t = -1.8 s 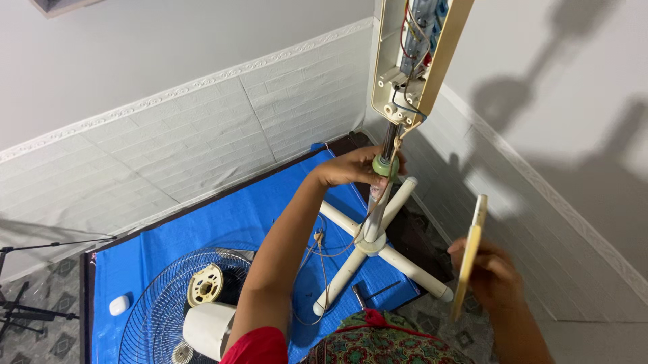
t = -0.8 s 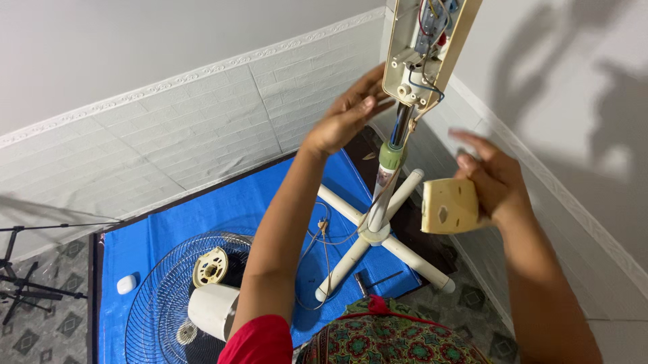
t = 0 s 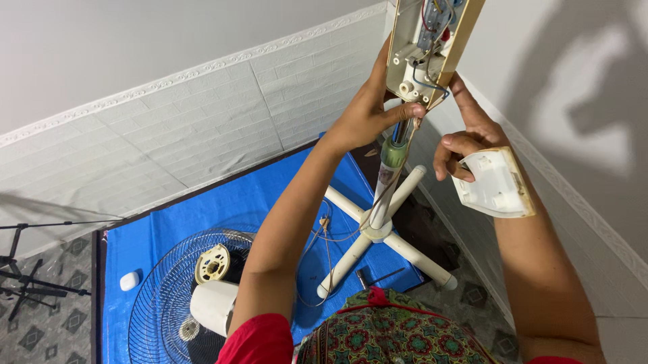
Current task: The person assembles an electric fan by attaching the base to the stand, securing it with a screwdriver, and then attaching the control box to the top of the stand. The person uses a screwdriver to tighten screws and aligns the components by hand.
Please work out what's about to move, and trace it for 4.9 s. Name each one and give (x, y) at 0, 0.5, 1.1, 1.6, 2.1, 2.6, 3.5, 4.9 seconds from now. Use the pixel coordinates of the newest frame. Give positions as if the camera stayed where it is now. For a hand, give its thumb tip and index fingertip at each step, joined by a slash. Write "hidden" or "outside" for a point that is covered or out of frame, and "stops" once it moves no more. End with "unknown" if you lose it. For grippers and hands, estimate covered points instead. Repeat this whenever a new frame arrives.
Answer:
yellow plastic cover plate: (494, 183) (483, 156) (461, 145) (433, 150) (458, 172) (411, 162) (389, 171) (401, 138)
cream fan control box housing: (429, 44) (415, 38) (398, 17) outside outside outside outside outside
thin power cord with plug: (364, 222) (364, 222) (364, 222) (364, 222) (364, 222) (376, 207) (365, 211) (367, 195)
left hand: (424, 114)/(397, 33) (429, 102)/(373, 42) (421, 99)/(356, 51) (400, 102)/(348, 58) (386, 107)/(352, 62) (381, 113)/(350, 72) (332, 103)/(328, 92) (401, 76)/(344, 28)
right hand: (447, 144)/(451, 80) (439, 134)/(430, 64) (427, 124)/(409, 71) (435, 116)/(423, 123) (457, 142)/(440, 158) (399, 132)/(389, 119) (393, 117)/(390, 110) (396, 81)/(408, 83)

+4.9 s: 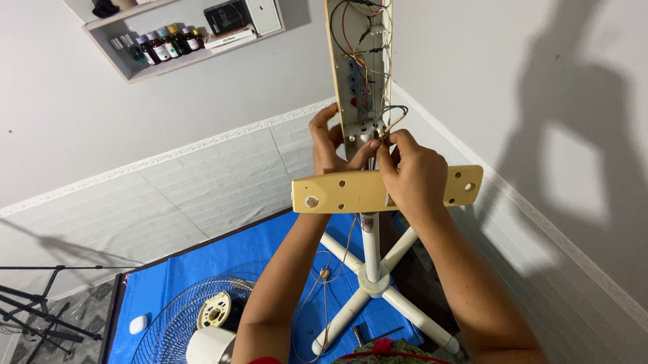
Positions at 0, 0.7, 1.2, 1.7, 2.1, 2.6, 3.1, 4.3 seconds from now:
yellow plastic cover plate: (385, 190) (386, 192) (385, 193) (381, 191) (390, 197) (381, 194) (384, 190) (368, 149)
cream fan control box housing: (362, 67) (362, 75) (361, 74) (358, 76) (361, 77) (352, 83) (355, 79) (364, 67)
thin power cord with plug: (349, 238) (358, 239) (362, 237) (362, 241) (368, 238) (359, 254) stops
left hand: (381, 140)/(336, 104) (379, 136)/(354, 103) (378, 136)/(357, 106) (373, 138)/(350, 100) (376, 142)/(357, 109) (361, 118)/(340, 101) (357, 106)/(342, 104) (371, 176)/(362, 154)
right hand: (379, 144)/(389, 146) (379, 147)/(390, 150) (387, 142)/(397, 135) (385, 141)/(389, 134) (392, 144)/(396, 132) (382, 143)/(382, 109) (383, 141)/(381, 104) (413, 149)/(408, 151)

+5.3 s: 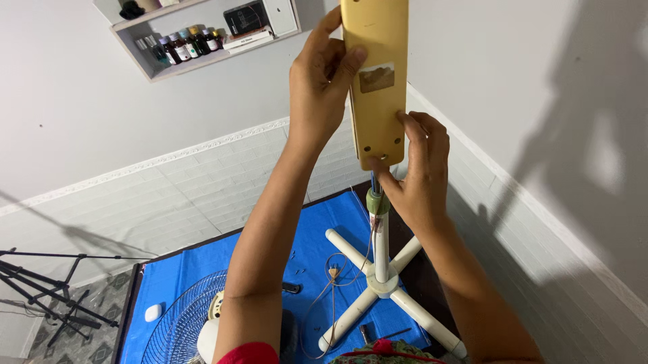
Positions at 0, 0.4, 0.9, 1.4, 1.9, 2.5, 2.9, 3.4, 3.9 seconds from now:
yellow plastic cover plate: (377, 71) (379, 74) (387, 77) (383, 76) (379, 76) (380, 82) (385, 85) (379, 82) (376, 86)
left hand: (363, 47)/(345, 7) (363, 48)/(340, 14) (370, 58)/(349, 28) (365, 58)/(335, 22) (361, 76)/(351, 34) (378, 97)/(346, 30) (382, 96)/(356, 31) (384, 118)/(345, 54) (382, 127)/(356, 82)
right hand: (368, 157)/(401, 112) (355, 162)/(398, 103) (367, 160)/(403, 103) (367, 158)/(401, 94) (361, 151)/(396, 94) (353, 154)/(398, 101) (393, 157)/(406, 116) (391, 150)/(398, 118) (391, 148)/(395, 117)

